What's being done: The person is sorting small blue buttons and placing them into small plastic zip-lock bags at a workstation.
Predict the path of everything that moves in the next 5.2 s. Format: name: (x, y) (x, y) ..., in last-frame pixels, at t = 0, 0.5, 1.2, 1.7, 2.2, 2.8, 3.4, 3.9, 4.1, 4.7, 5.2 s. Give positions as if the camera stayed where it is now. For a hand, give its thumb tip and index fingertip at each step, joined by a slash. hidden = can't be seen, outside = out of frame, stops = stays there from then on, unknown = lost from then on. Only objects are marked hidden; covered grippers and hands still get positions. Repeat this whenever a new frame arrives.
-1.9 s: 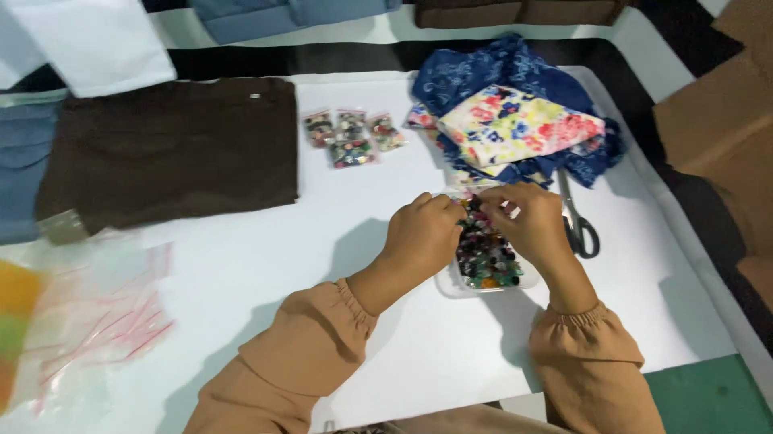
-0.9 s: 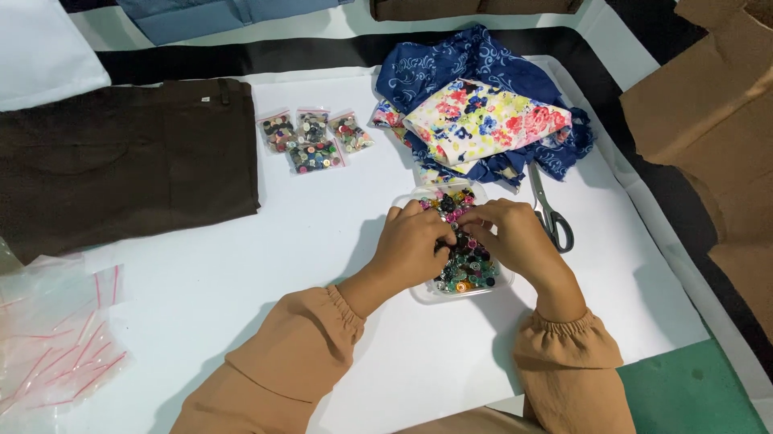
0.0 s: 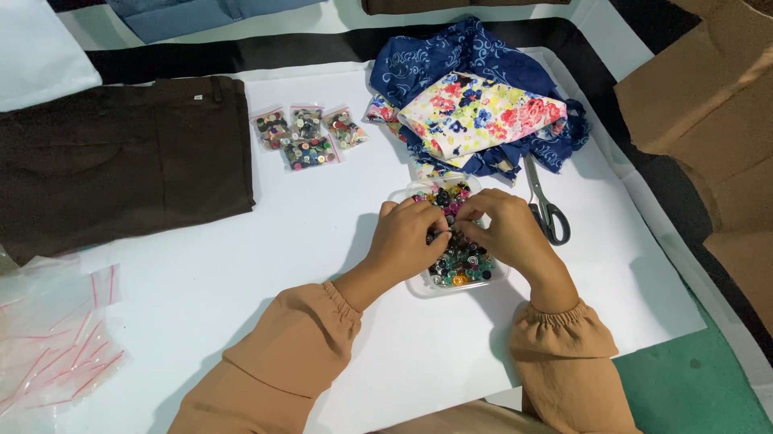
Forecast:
small dark round button: hidden (378, 229) (284, 257) (281, 260) stops
left hand: (442, 235)/(442, 233) (374, 236)/(370, 231) (273, 262)/(273, 264) (312, 265)/(305, 254) (448, 269)/(448, 260) (457, 260)/(452, 250) (423, 241)/(434, 230) (285, 272)/(295, 264) (278, 272)/(285, 261) (296, 271)/(295, 260) (429, 246)/(430, 240)
right hand: (462, 228)/(455, 219) (422, 215)/(413, 210) (300, 253)/(292, 248) (338, 247)/(325, 235) (472, 249)/(462, 242) (472, 251)/(469, 244) (463, 233)/(459, 227) (327, 270)/(321, 269) (304, 262)/(297, 259) (331, 261)/(322, 256) (458, 223)/(453, 217)

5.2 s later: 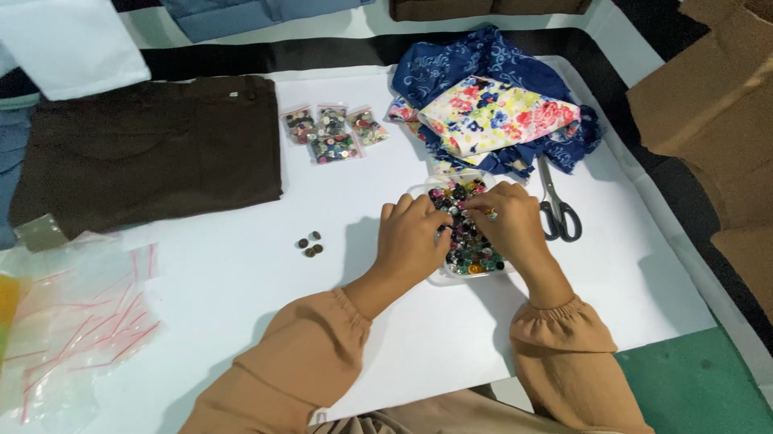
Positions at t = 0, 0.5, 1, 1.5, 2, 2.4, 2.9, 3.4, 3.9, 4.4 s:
left hand: (445, 231)/(446, 225) (448, 222)/(449, 218) (451, 221)/(449, 219) (448, 221)/(448, 222) (447, 219)/(446, 222) (452, 208)/(451, 209) (449, 205)/(447, 206) (443, 203)/(442, 203) (382, 229)/(383, 224) (304, 258)/(300, 256)
right hand: (472, 212)/(468, 206) (468, 219)/(465, 210) (471, 222)/(468, 213) (468, 223)/(461, 214) (467, 225)/(460, 211) (471, 215)/(468, 209) (468, 214)/(463, 207) (463, 214)/(463, 210) (426, 229)/(424, 234) (330, 257)/(329, 254)

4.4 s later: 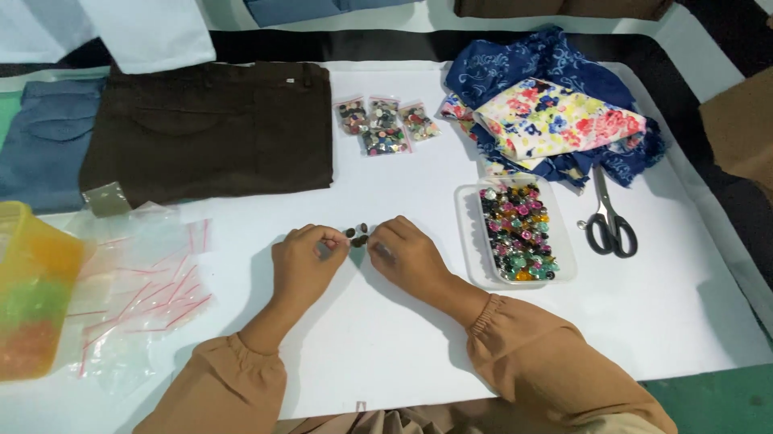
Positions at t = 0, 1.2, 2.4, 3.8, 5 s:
left hand: (345, 247)/(342, 245) (380, 253)/(383, 252) (497, 209)/(500, 213) (497, 204)/(499, 212) (506, 210)/(508, 209)
right hand: (373, 248)/(372, 246) (401, 248)/(392, 236) (529, 226)/(526, 217) (530, 217)/(526, 214) (534, 216)/(529, 213)

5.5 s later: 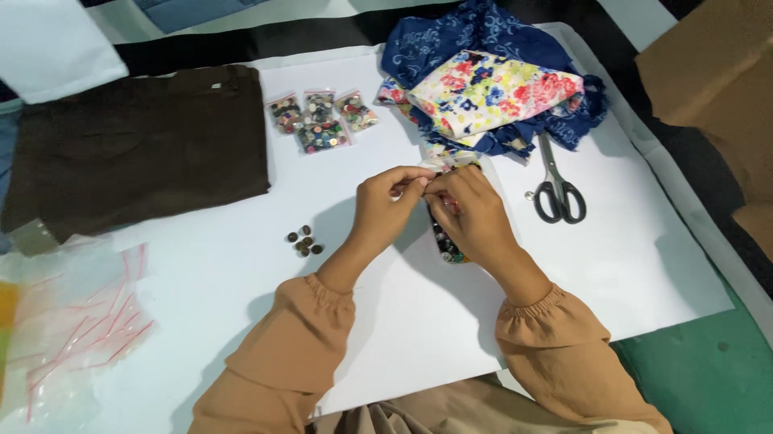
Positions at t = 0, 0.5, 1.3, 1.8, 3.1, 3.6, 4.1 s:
small clear zip-lock bag: hidden hidden hidden (114, 272) (37, 256) (237, 203) (266, 214)
left hand: (425, 182)/(434, 174) (291, 256)/(296, 250) (267, 267)/(259, 255) (118, 289)/(106, 262) (16, 259)/(22, 251) (228, 203)/(223, 201) (263, 216)/(260, 214)
right hand: (429, 195)/(426, 192) (323, 232)/(318, 229) (294, 255)/(285, 254) (165, 284)/(149, 277) (147, 270)/(125, 259) (251, 198)/(244, 191) (278, 211)/(266, 201)

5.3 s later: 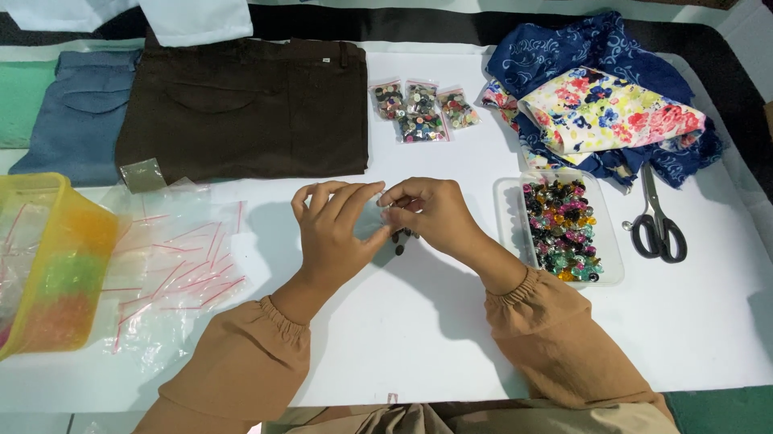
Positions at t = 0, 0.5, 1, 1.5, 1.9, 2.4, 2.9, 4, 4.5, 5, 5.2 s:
small clear zip-lock bag: (386, 213) (379, 209) (353, 205) (352, 203) (356, 204) (357, 207) stops
small dark round button: (384, 220) (384, 220) (384, 220) (386, 204) (387, 189) hidden hidden hidden hidden hidden hidden
left hand: (390, 214)/(383, 185) (385, 211)/(379, 184) (374, 205)/(356, 175) (376, 209)/(356, 168) (378, 211)/(361, 173) (382, 209)/(364, 177) (383, 212)/(366, 180) (384, 218)/(365, 184) (382, 220)/(367, 184) (387, 220)/(369, 183) (382, 214)/(362, 179)
right hand: (391, 216)/(383, 205) (381, 213)/(374, 200) (400, 216)/(389, 208) (385, 219)/(371, 216) (395, 194)/(384, 189) (390, 196)/(383, 187) (419, 236)/(408, 224) (403, 236)/(387, 228) (407, 233)/(401, 226) (400, 201)/(392, 188) (403, 211)/(393, 203)

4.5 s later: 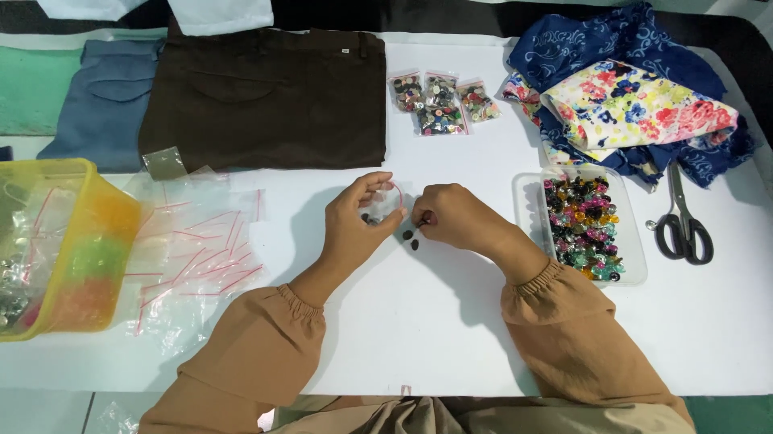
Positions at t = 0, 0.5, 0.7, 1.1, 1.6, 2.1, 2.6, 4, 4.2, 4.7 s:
small clear zip-lock bag: (379, 205) (380, 204) (376, 204) (378, 205) (384, 207) (372, 201) (373, 202) (415, 212) (405, 208) (350, 231)
left hand: (402, 213)/(389, 177) (407, 214)/(391, 176) (403, 207)/(384, 171) (404, 208)/(386, 174) (413, 215)/(394, 179) (400, 204)/(378, 168) (401, 204)/(378, 169) (399, 201)/(392, 186) (389, 191)/(390, 188) (373, 245)/(367, 232)
right hand: (425, 227)/(419, 220) (421, 195)/(414, 181) (423, 205)/(413, 197) (424, 212)/(419, 205) (403, 198)/(398, 173) (402, 234)/(400, 225) (418, 244)/(410, 239) (412, 196)/(402, 168) (410, 198)/(402, 168) (360, 220)/(353, 192)

